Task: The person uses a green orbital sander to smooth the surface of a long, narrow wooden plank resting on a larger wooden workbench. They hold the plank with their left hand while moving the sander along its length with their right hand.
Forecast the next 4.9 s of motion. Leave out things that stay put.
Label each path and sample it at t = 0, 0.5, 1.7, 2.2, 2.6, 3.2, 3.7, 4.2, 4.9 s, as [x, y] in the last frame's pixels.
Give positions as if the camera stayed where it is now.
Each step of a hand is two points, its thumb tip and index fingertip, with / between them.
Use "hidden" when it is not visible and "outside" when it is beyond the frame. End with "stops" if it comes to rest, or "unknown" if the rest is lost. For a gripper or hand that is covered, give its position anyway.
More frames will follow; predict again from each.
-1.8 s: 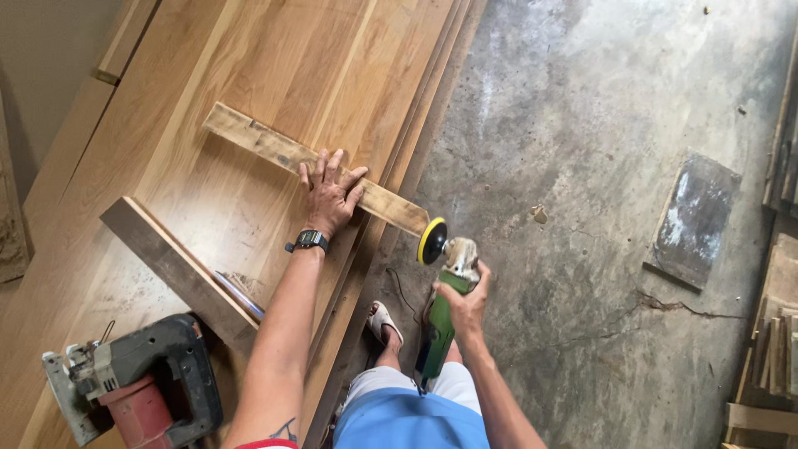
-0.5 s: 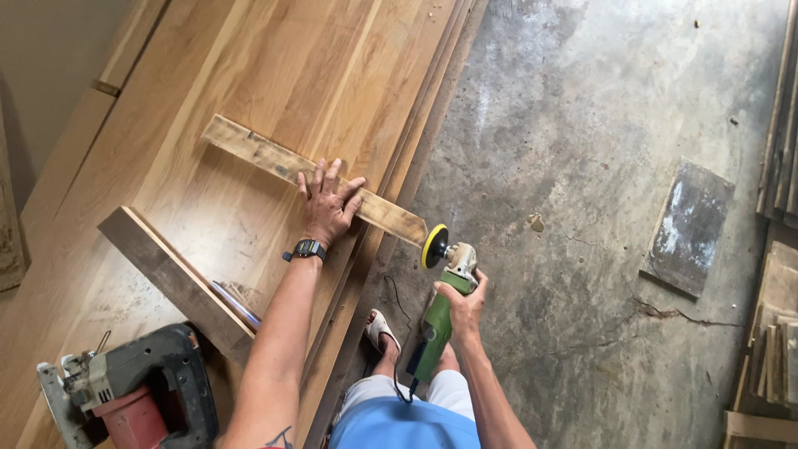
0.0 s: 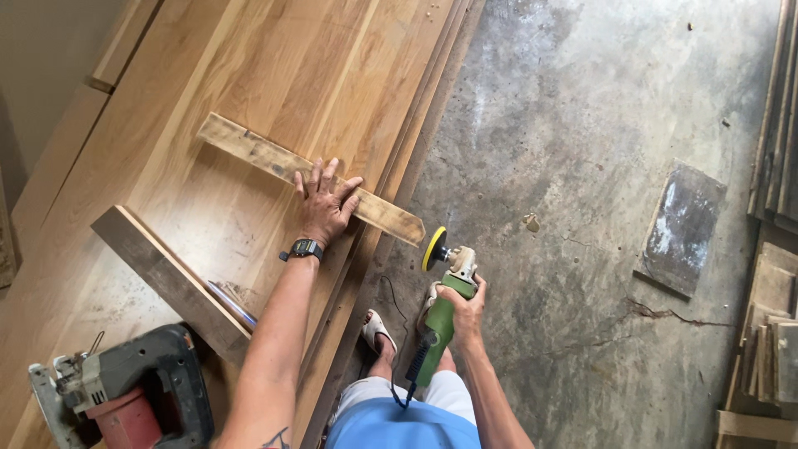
green sander with yellow disc: [445, 307] [450, 300] [493, 277] [487, 272] [487, 274] [481, 270] [483, 285] [465, 290] [466, 288]
left hand: [358, 197]/[360, 181] [361, 196]/[362, 179] [364, 196]/[364, 175] [362, 195]/[364, 176] [362, 195]/[363, 176] [362, 196]/[363, 176] [371, 221]/[364, 176] [385, 220]/[372, 179] [385, 219]/[371, 179]
right hand: [434, 288]/[463, 272] [440, 283]/[452, 273] [471, 271]/[486, 233] [466, 270]/[478, 231] [465, 269]/[479, 231] [460, 265]/[475, 227] [471, 267]/[482, 256] [451, 269]/[477, 258] [453, 270]/[481, 253]

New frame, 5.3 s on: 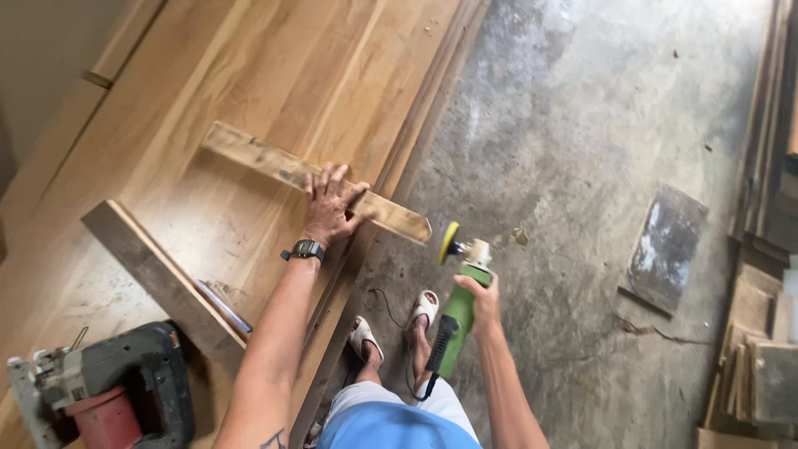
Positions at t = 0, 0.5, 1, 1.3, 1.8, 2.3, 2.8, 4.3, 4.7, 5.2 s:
green sander with yellow disc: [460, 301] [497, 312] [488, 290] [443, 324] [389, 354] [379, 343] [396, 302] [445, 165] [430, 202] [405, 272]
mottled dark-stained wooden plank: [317, 182] [322, 177] [378, 158] [378, 164] [375, 186] [376, 187] [374, 193] [372, 194] [372, 194] [375, 188]
left hand: [376, 213]/[367, 187] [353, 204]/[323, 157] [365, 187]/[366, 160] [362, 199]/[361, 172] [353, 221]/[363, 194] [347, 217]/[358, 193] stops
right hand: [454, 277]/[473, 268] [500, 291]/[500, 289] [486, 272]/[512, 254] [425, 314]/[466, 288] [369, 345]/[415, 310] [359, 338]/[401, 302] [378, 294]/[417, 263] [427, 157]/[462, 129] [411, 193]/[447, 163] [382, 265]/[420, 231]

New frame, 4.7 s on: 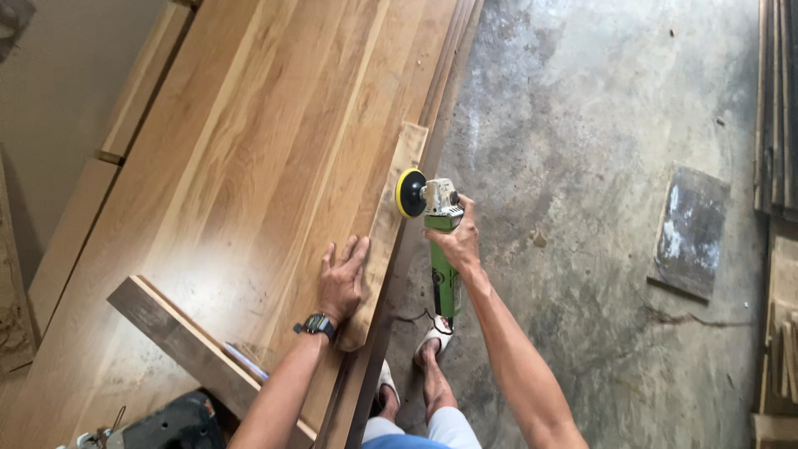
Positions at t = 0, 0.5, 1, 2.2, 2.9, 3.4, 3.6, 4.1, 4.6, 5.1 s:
green sander with yellow disc: [443, 237] [426, 312] [409, 403] [444, 256] [460, 187] [438, 268] [427, 309] [448, 396] [509, 435] [494, 411]
mottled dark-stained wooden plank: [383, 234] [385, 229] [385, 223] [383, 233] [381, 232] [383, 233] [382, 232] [384, 235] [322, 216] [286, 226]
left hand: [360, 267]/[369, 240] [361, 263]/[370, 237] [359, 259]/[368, 233] [358, 266]/[368, 238] [358, 266]/[366, 239] [358, 263]/[367, 237] [357, 261]/[368, 236] [380, 272]/[381, 238] [317, 276]/[299, 249] [301, 302]/[264, 292]
right hand: [422, 231]/[455, 195] [402, 309]/[436, 268] [385, 405]/[417, 354] [425, 253]/[456, 217] [439, 179]/[472, 148] [413, 269]/[444, 231] [403, 311]/[435, 267] [439, 383]/[470, 356] [516, 412]/[549, 403] [499, 391]/[508, 378]

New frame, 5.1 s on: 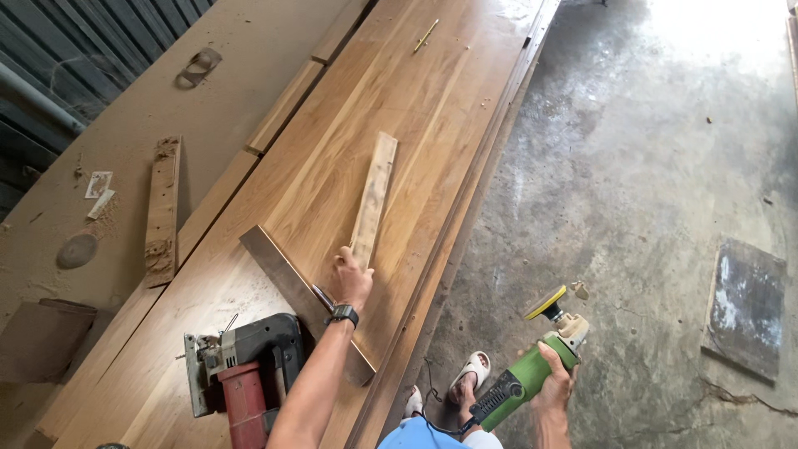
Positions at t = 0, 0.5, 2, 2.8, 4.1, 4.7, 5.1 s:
green sander with yellow disc: [535, 365] [502, 328] [449, 145] [498, 139] [551, 181] [548, 150] [524, 114]
mottled dark-stained wooden plank: [373, 206] [378, 223] [374, 233] [329, 191] [322, 190] stops
pale wooden plank with one dark face: [305, 302] [305, 302] [305, 302] [305, 302] [367, 212] [377, 161] [377, 150]
left hand: [372, 271]/[348, 255] [360, 301]/[357, 303] [360, 303]/[351, 301] [338, 258]/[341, 267] [367, 254]/[385, 241] [377, 199]/[370, 209] [398, 201]/[368, 190]
right hand: [540, 345]/[549, 338] [493, 312]/[529, 293] [422, 158]/[423, 118] [480, 121]/[499, 108] [567, 149]/[539, 164] [564, 120]/[543, 126] [533, 86]/[519, 92]

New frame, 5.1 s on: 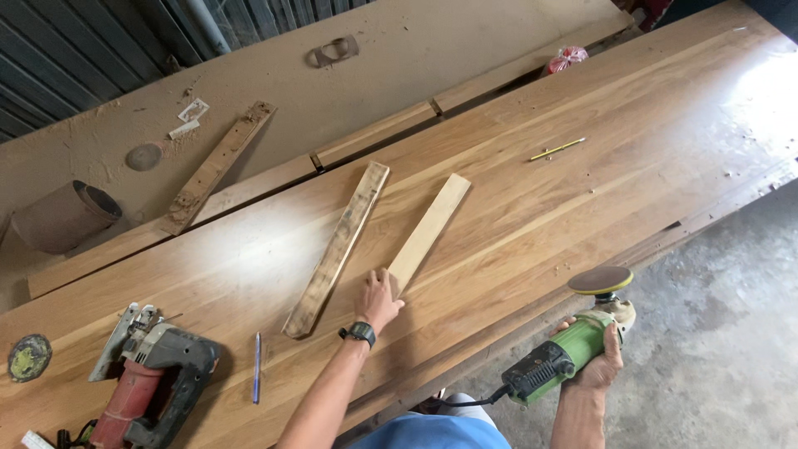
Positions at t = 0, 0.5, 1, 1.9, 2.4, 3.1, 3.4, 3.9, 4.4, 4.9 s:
green sander with yellow disc: [579, 342] [565, 301] [433, 287] [459, 217] [427, 244] [458, 222] [440, 272] [485, 207] [451, 250] [444, 261]
pale wooden plank with one dark face: [424, 237] [401, 241] [384, 258] [381, 267] [388, 259] stops
left hand: [403, 304]/[384, 273] [379, 315]/[358, 295] [360, 331]/[332, 318] [365, 336]/[341, 322] [363, 337]/[340, 321] [362, 336]/[337, 323] [362, 337]/[338, 322] [360, 337]/[337, 320] [364, 329]/[340, 314] [362, 326]/[341, 311]
right hand: [610, 326]/[596, 310] [571, 277]/[564, 275] [404, 294]/[419, 253] [430, 213]/[450, 180] [402, 259]/[422, 218] [435, 220]/[450, 190] [409, 281]/[427, 238] [458, 206]/[480, 173] [425, 254]/[438, 218] [420, 267]/[433, 226]

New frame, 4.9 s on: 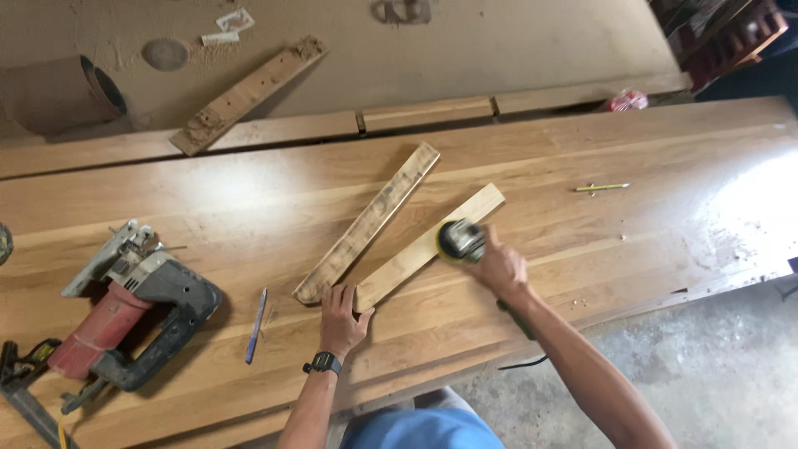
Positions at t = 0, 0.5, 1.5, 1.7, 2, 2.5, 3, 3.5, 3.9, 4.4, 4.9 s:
green sander with yellow disc: [484, 268] [448, 266] [545, 190] [536, 204] [499, 243] [547, 198] [630, 262] [668, 327] [615, 304] [520, 267] [544, 220]
pale wooden plank with one dark face: [426, 247] [434, 229] [431, 227] [430, 226] [431, 225] [430, 223] [475, 219] [503, 223] [485, 227] [457, 249] [450, 251]
left hand: [373, 309]/[355, 288] [386, 291]/[367, 268] [382, 286]/[363, 264] [382, 284]/[363, 263] [381, 283]/[362, 261] [382, 282]/[363, 263] [454, 236]/[473, 208] [493, 234]/[503, 210] [499, 238]/[486, 213] [415, 294]/[401, 266] [410, 297]/[400, 270]
right hand: [458, 268]/[480, 230] [426, 274]/[444, 239] [527, 177]/[553, 157] [510, 190]/[541, 169] [463, 230]/[493, 205] [524, 185]/[561, 161] [618, 234]/[652, 229] [662, 297]/[695, 304] [603, 272]/[634, 275] [484, 256]/[517, 232] [525, 220]/[553, 196]

